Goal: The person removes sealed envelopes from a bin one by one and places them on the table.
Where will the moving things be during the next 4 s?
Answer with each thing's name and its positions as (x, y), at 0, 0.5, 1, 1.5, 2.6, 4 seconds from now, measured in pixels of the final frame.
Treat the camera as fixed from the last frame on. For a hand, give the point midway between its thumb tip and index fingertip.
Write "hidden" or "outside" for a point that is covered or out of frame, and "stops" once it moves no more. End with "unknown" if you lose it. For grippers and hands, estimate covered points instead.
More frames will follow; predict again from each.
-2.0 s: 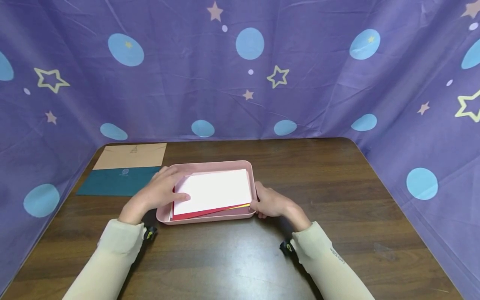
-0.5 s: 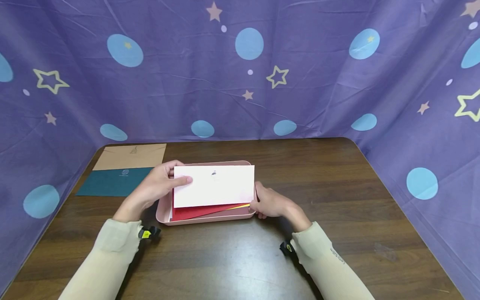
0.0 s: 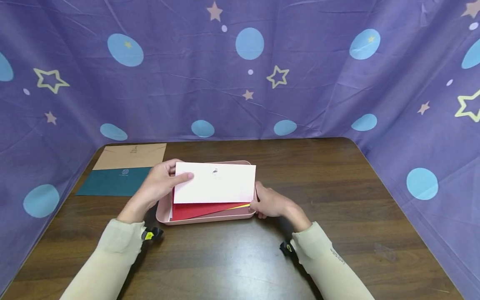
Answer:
pale pink envelope: (215, 182) (213, 181) (212, 182) (203, 177) (150, 170) (99, 197)
left hand: (186, 173) (184, 171) (181, 173) (172, 164) (111, 158) (64, 182)

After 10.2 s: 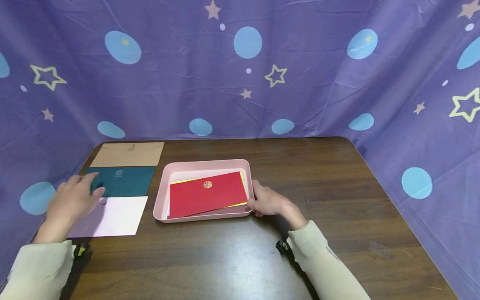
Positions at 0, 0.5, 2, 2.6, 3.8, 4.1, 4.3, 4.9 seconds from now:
left hand: (96, 181) (155, 172) (182, 189) (182, 193) (181, 191) (177, 196) (176, 197) (176, 185)

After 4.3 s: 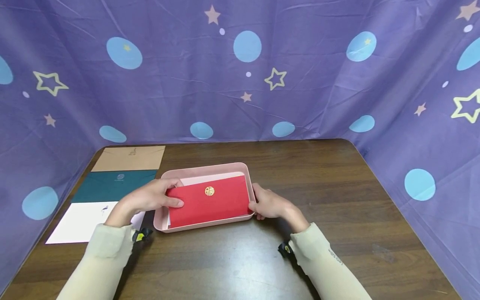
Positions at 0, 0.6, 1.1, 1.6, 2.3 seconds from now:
red envelope with gold emblem: (209, 201) (208, 194) (206, 188) (204, 186) (196, 183)
left hand: (177, 200) (177, 188) (176, 178) (174, 174) (166, 169)

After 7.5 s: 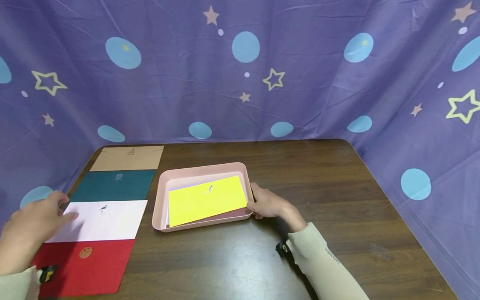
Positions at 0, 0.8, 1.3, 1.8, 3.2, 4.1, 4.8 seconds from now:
left hand: (64, 211) (150, 180) (158, 187) (157, 199) stops
right hand: (243, 201) (242, 200) (241, 200) (242, 200) (219, 193) (219, 190) (219, 183)

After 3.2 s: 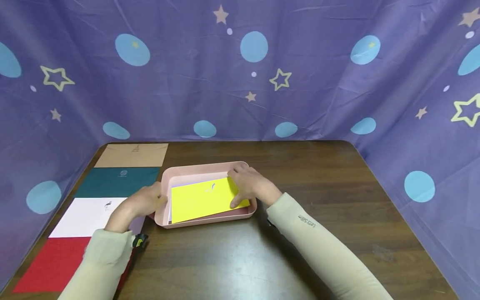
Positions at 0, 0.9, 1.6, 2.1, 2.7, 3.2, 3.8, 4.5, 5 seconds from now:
yellow envelope: (210, 199) (210, 198) (210, 194) (209, 189) (242, 154) (273, 142) (277, 153) stops
right hand: (224, 191) (224, 189) (224, 181) (226, 173) (262, 140) (291, 129) (295, 145) (291, 148) (292, 148)

